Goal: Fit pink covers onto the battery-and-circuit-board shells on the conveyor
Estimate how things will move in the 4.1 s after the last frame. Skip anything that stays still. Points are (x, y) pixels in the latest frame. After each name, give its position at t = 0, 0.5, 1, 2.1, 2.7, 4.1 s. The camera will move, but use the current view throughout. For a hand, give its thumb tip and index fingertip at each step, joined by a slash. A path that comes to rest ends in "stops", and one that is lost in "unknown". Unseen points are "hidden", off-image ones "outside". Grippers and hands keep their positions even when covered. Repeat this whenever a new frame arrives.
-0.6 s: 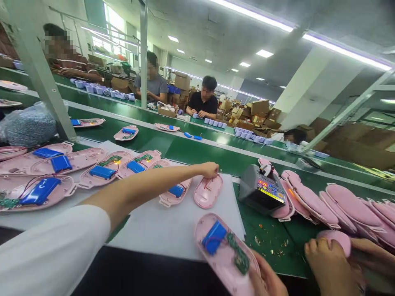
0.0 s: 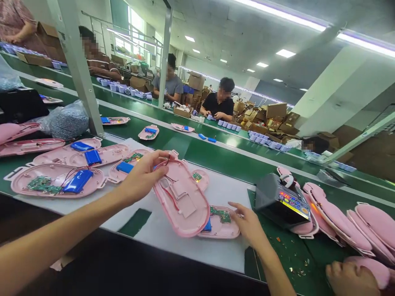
pink shell with battery and circuit board: (217, 223) (223, 231) (223, 228) (215, 239) stops
pink oval cover: (181, 196) (170, 181) (257, 221) (222, 210) (218, 212) (212, 214)
left hand: (174, 168)/(175, 160) (157, 158)/(157, 152) (213, 212)/(224, 205) (212, 204)/(216, 207) (211, 211)/(210, 197) (205, 214)/(215, 208)
right hand: (230, 212)/(226, 206) (198, 198)/(195, 194) (250, 200)/(248, 195) (232, 205)/(222, 193) (215, 206)/(212, 205) (214, 205)/(213, 210)

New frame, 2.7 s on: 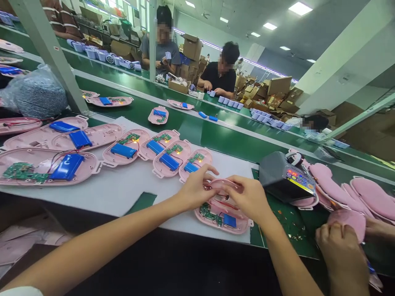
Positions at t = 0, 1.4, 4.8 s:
pink oval cover: (225, 192) (215, 192) (243, 147)
pink shell with battery and circuit board: (159, 115) (159, 115) (205, 223)
left hand: (218, 191)/(217, 178) (212, 195)/(221, 188) (202, 209)/(189, 208)
right hand: (222, 186)/(218, 185) (221, 185)/(219, 190) (283, 268)/(275, 250)

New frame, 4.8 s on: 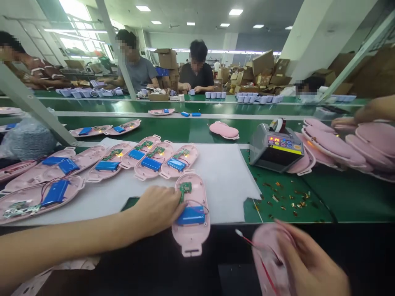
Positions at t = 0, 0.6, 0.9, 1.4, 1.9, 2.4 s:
pink shell with battery and circuit board: (191, 212) (189, 202) (186, 200) (183, 203) stops
pink oval cover: (273, 259) (230, 180) (228, 169) (213, 176) (183, 180) (186, 182)
left hand: (183, 199)/(173, 202) (187, 194)/(189, 191) (182, 210)/(182, 207) (176, 188)/(182, 188) (172, 173)/(173, 168) (174, 176)/(169, 168)
right hand: (280, 239)/(275, 223) (227, 166)/(226, 167) (223, 153)/(222, 155) (211, 158)/(212, 157) (182, 162)/(181, 161) (179, 172)/(189, 175)

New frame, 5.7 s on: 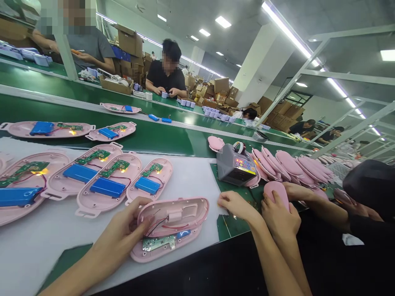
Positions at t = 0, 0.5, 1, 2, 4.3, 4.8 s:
pink oval cover: (174, 216) (174, 219) (172, 215) (176, 210) (204, 148) (204, 148)
pink shell with battery and circuit board: (112, 132) (112, 132) (112, 132) (112, 132) (163, 230) (161, 238)
left hand: (155, 211)/(154, 210) (154, 213)/(155, 212) (155, 213)/(156, 208) (147, 222)/(159, 210) (153, 225)/(152, 212) (168, 217)/(161, 217)

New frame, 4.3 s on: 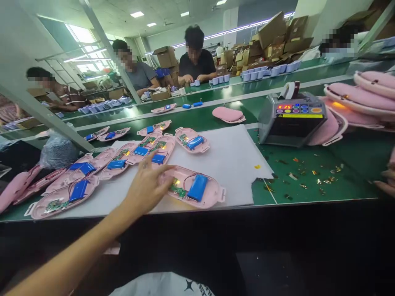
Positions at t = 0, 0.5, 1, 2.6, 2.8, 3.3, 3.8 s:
pink shell with battery and circuit board: (191, 187) (191, 193) (183, 190) (181, 198) stops
pink oval cover: hidden hidden outside (191, 161) (195, 168) (180, 171) (183, 168)
left hand: (172, 175)/(175, 169) (189, 174)/(186, 175) (169, 162)/(169, 163) (153, 166)/(161, 164) (154, 167)/(162, 164) (161, 164)/(166, 167) (165, 164)/(168, 168)

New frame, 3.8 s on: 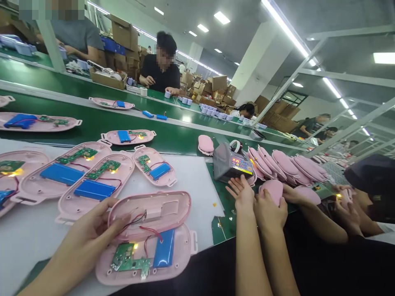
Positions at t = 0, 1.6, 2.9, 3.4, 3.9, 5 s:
pink shell with battery and circuit board: (146, 255) (125, 291) hidden hidden hidden hidden
pink oval cover: (150, 212) (142, 259) (196, 148) stops
pink shell with battery and circuit board: (128, 136) (128, 136) (130, 237) (152, 249) (152, 249) hidden
pink oval cover: hidden hidden hidden hidden outside (133, 217)
left hand: (132, 216)/(129, 217) outside/(127, 238) (114, 239)/(114, 203) (148, 237)/(148, 227) (137, 217)/(133, 214) (87, 230)/(93, 235)
right hand: (264, 183)/(249, 185) (141, 282)/(141, 236) (280, 219)/(267, 208) unknown

